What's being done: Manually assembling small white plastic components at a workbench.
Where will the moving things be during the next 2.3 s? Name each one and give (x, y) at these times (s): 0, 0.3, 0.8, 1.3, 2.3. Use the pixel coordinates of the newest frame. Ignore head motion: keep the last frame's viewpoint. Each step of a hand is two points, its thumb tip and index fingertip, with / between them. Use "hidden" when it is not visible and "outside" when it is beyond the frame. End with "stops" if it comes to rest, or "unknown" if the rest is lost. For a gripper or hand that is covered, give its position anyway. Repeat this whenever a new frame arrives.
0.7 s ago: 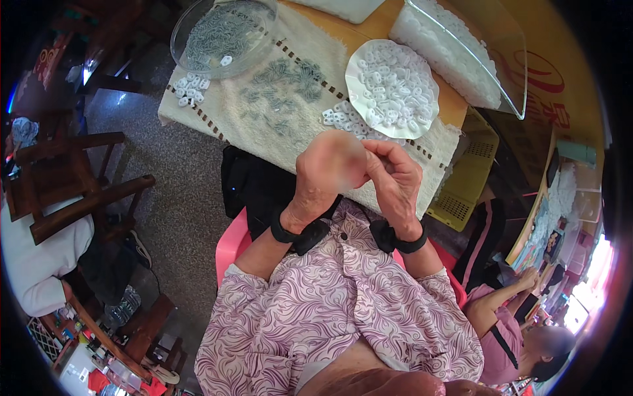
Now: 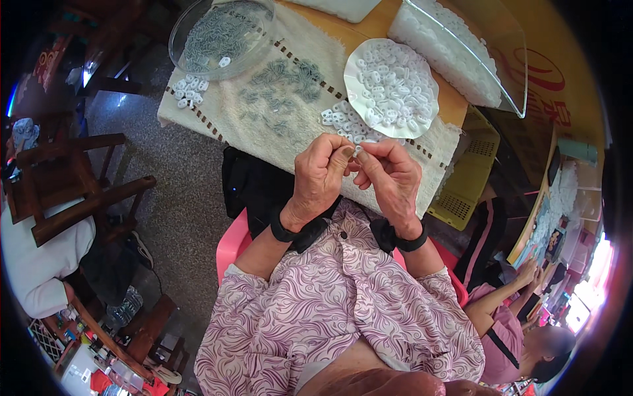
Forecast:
left hand: (351, 149)/(347, 149) (353, 149)/(349, 150) (349, 147)/(353, 148) (351, 149)/(350, 149) (354, 154)/(361, 152)

